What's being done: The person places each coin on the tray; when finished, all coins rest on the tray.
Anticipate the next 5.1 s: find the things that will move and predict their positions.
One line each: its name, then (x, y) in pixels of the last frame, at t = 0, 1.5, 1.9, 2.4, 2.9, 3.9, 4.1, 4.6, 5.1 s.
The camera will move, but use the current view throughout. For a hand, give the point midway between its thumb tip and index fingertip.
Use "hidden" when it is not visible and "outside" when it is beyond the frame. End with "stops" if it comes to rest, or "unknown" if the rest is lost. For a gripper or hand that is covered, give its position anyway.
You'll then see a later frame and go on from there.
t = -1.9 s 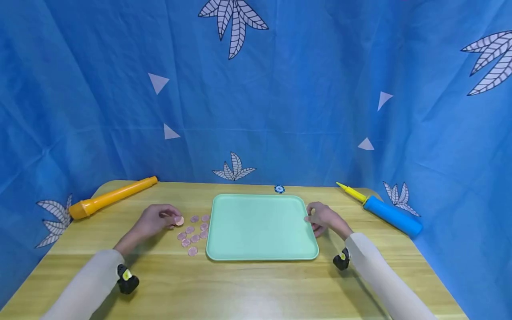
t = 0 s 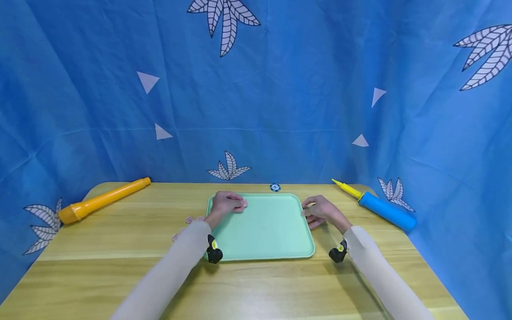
pink coin: (190, 220) (190, 220) (189, 220) (189, 221) (187, 217) (206, 198) (215, 198) (228, 200) (241, 204)
left hand: (245, 201) (207, 190) (197, 208) (193, 219) (191, 216) (206, 195) (215, 195) (229, 197) (244, 202)

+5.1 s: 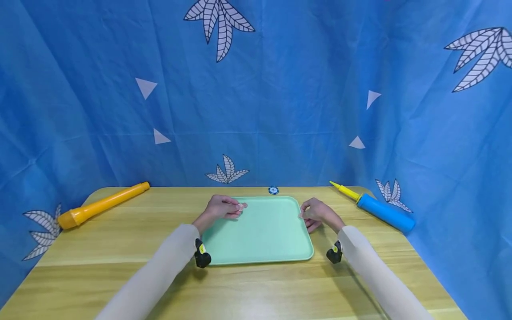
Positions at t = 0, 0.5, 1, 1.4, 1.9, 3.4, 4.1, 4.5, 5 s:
pink coin: (199, 222) (199, 222) (199, 222) (199, 222) (199, 222) (199, 222) (196, 221) (196, 217) (192, 213)
left hand: (242, 205) (245, 212) (245, 213) (243, 210) (233, 201) (203, 221) (201, 221) (199, 216) (195, 210)

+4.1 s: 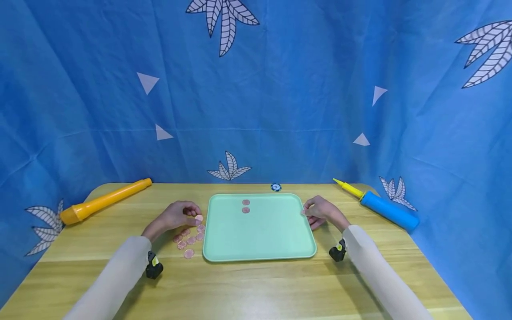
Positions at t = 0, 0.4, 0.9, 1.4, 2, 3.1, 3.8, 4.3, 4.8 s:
pink coin: (198, 218) (198, 214) (195, 210) (202, 202) (223, 204) (245, 220) stops
left hand: (203, 218) (201, 213) (197, 207) (207, 200) (225, 201) (248, 217) (247, 217) (242, 206) (229, 199)

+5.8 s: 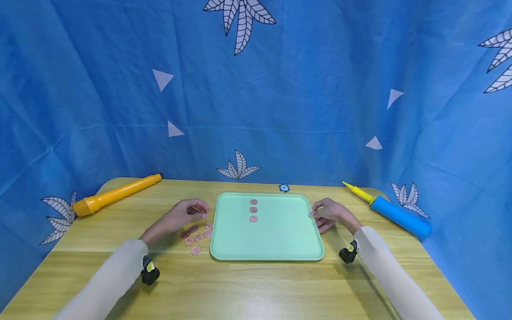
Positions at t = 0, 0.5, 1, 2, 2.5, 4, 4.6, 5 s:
pink coin: (209, 226) (209, 226) (208, 225) (203, 215) (224, 207) (251, 228) stops
left hand: (211, 212) (212, 222) (212, 223) (208, 212) (225, 204) (254, 225) stops

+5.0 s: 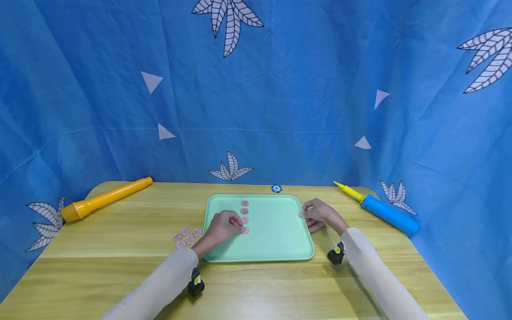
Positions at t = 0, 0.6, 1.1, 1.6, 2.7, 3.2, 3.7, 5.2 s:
pink coin: (197, 233) (197, 233) (197, 233) (197, 233) (197, 233) (197, 233) (198, 233) (213, 216)
left hand: (244, 227) (236, 213) (216, 200) (198, 207) (193, 228) (195, 230) (202, 231) (217, 212)

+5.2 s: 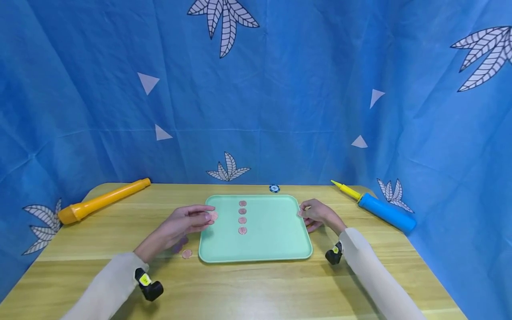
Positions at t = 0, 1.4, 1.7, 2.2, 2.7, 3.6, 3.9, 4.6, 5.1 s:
pink coin: (211, 216) (241, 242) stops
left hand: (215, 213) (243, 240) (241, 239) (242, 239) (239, 234) (197, 211) (184, 213) (179, 238) (178, 239)

